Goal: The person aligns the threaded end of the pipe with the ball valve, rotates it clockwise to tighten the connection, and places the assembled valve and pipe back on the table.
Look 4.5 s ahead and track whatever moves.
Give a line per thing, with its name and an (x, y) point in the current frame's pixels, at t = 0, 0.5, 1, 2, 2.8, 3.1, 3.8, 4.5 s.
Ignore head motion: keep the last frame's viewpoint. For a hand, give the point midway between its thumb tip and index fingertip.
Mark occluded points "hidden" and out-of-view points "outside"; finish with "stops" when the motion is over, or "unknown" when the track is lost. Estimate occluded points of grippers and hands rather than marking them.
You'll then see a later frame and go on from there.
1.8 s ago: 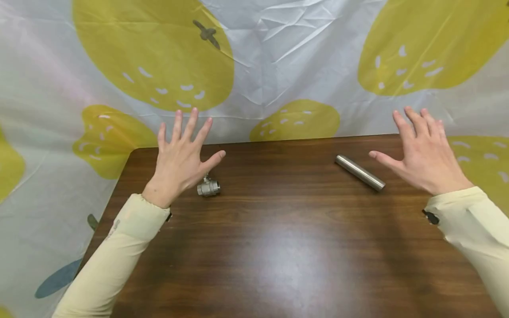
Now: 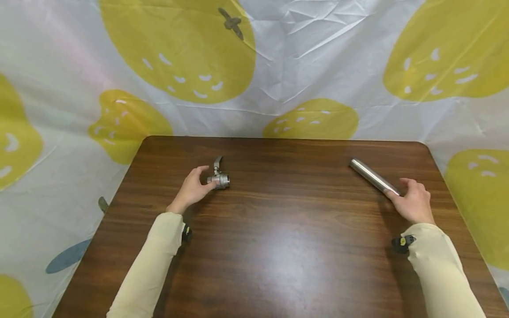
metal ball valve with lever handle: (219, 181) (219, 181) (219, 179) (218, 180) (218, 180) (218, 180) (214, 178) (222, 171)
stainless steel pipe: (375, 178) (375, 178) (375, 178) (373, 178) (373, 178) (374, 177) (377, 173) (366, 163)
left hand: (218, 172) (223, 176) (225, 176) (224, 179) (225, 180) (226, 180) (223, 176) (229, 170)
right hand: (389, 182) (384, 184) (381, 185) (380, 186) (379, 185) (380, 183) (379, 180) (373, 173)

